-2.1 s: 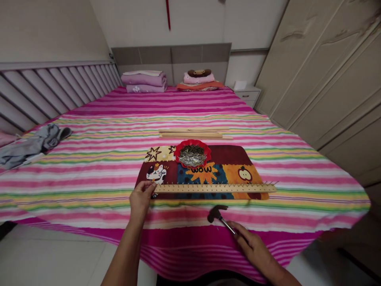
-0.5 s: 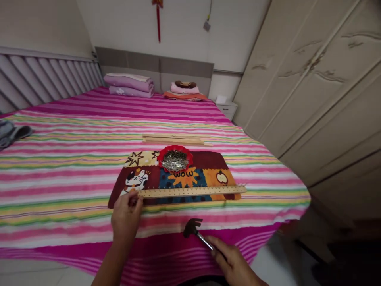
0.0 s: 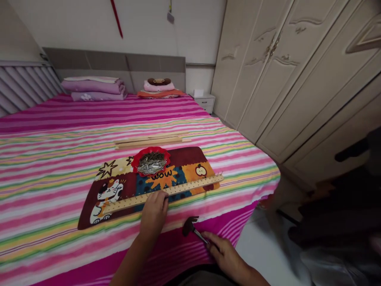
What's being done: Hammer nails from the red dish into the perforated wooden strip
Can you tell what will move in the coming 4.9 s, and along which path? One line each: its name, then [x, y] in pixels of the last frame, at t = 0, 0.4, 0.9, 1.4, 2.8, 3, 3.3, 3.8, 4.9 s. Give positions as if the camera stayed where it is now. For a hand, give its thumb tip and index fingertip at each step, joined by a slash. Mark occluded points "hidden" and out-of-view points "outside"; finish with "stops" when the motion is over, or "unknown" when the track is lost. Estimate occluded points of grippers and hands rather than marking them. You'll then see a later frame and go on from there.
claw hammer: [198, 234] [198, 233] [198, 232] [198, 232] hidden hidden [210, 213] [215, 217] [217, 216]
perforated wooden strip: [167, 192] [167, 191] [142, 190] [130, 201] [145, 195] stops
metal nail: hidden hidden hidden hidden hidden [161, 156] [176, 173] [194, 179] [193, 178]
left hand: [164, 197]/[166, 195] [165, 194]/[169, 182] [137, 190]/[143, 182] [129, 201]/[134, 192] [164, 154]/[161, 158] [169, 151]/[162, 154] [182, 168]/[175, 168] [202, 176]/[194, 177] [198, 176]/[195, 177]

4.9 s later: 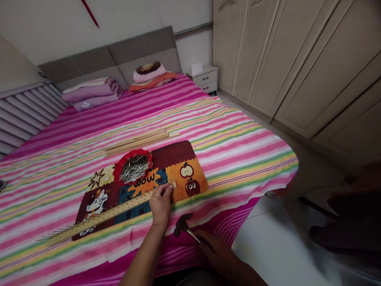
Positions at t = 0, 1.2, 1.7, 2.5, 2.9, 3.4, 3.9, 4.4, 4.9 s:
claw hammer: [191, 234] [171, 192] [176, 190] [190, 222] [188, 228] stops
metal nail: hidden hidden hidden hidden hidden hidden [123, 168] [152, 194] [163, 188]
left hand: [170, 185]/[170, 185] [167, 188]/[169, 189] [168, 188]/[169, 188] [153, 196]/[156, 195] [129, 173]/[132, 171] [135, 172]/[138, 173] [123, 169]/[123, 167] [151, 196]/[151, 191] [162, 188]/[162, 187]
right hand: [200, 244]/[190, 233] [182, 201]/[174, 188] [186, 203]/[177, 188] [199, 232]/[191, 221] [193, 236]/[187, 225] [192, 235]/[185, 224] unknown

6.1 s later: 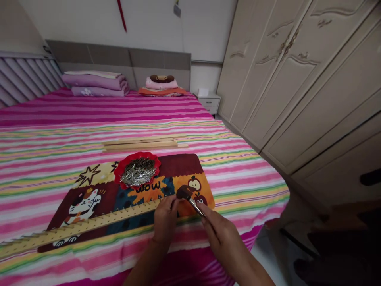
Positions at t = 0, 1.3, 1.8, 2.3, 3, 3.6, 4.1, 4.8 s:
claw hammer: [194, 205] hidden hidden [194, 246] [198, 249] [203, 243] [186, 201] [194, 242]
metal nail: hidden hidden hidden [137, 167] [170, 198] stops
left hand: [177, 199]/[179, 199] [124, 168]/[127, 165] [142, 173]/[145, 174] [137, 168]/[137, 170] [178, 199]/[173, 199] [175, 201]/[175, 200] [171, 201]/[173, 201] [164, 205]/[166, 202]

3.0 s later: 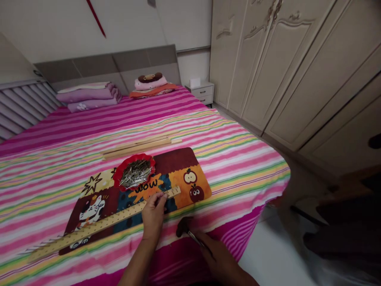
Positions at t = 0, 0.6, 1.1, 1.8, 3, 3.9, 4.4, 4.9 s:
claw hammer: [193, 236] [194, 230] [171, 195] [186, 231] [188, 234] [191, 236] stops
metal nail: hidden hidden hidden hidden [122, 178] [155, 196] [156, 197] [161, 195]
left hand: [168, 194]/[166, 194] [167, 196]/[168, 195] [164, 197]/[167, 196] [155, 201]/[158, 199] [123, 174]/[121, 178] [155, 201]/[151, 194] [160, 199]/[155, 198] [161, 196]/[161, 195]
right hand: [200, 246]/[191, 231] [201, 240]/[192, 225] [182, 208]/[173, 192] [194, 242]/[188, 228] [194, 243]/[187, 232] [200, 246]/[190, 233] stops

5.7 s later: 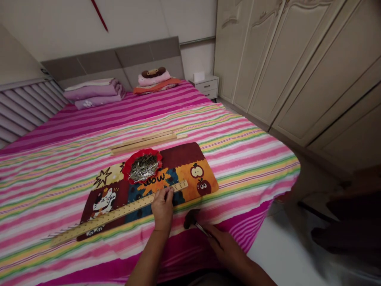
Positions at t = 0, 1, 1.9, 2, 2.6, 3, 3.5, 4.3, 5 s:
claw hammer: [200, 227] [172, 197] [195, 230] [195, 230] [196, 229] [197, 230] [198, 232] [198, 231] [180, 194]
metal nail: hidden hidden hidden hidden hidden [139, 171] [161, 191] [165, 191] [167, 190]
left hand: [171, 189]/[173, 190] [166, 193]/[170, 193] [132, 172]/[134, 171] [135, 170]/[137, 169] [137, 167]/[139, 168] [140, 171]/[139, 167] [164, 192]/[160, 190] [166, 191]/[165, 193] [163, 192]/[165, 194]
right hand: [208, 236]/[198, 223] [184, 209]/[174, 194] [201, 237]/[193, 227] [201, 237]/[194, 226] [202, 237]/[194, 226] [205, 239]/[196, 228] [208, 240]/[197, 228] [207, 239]/[197, 228] [192, 209]/[181, 193]

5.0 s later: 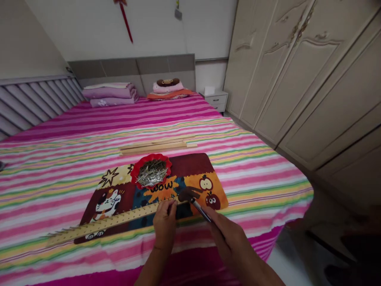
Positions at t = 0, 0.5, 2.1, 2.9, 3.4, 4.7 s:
claw hammer: [198, 207] [183, 207] [206, 246] [208, 249] stops
metal nail: hidden hidden [146, 176] [147, 226] [155, 218] [165, 208]
left hand: [175, 202]/[176, 203] [172, 203]/[175, 205] [151, 176]/[148, 178] [145, 229]/[143, 234] [150, 225]/[150, 228] [168, 211]/[161, 209]
right hand: [211, 225]/[200, 206] [199, 223]/[186, 205] [214, 257]/[203, 242] [217, 261]/[206, 246] stops

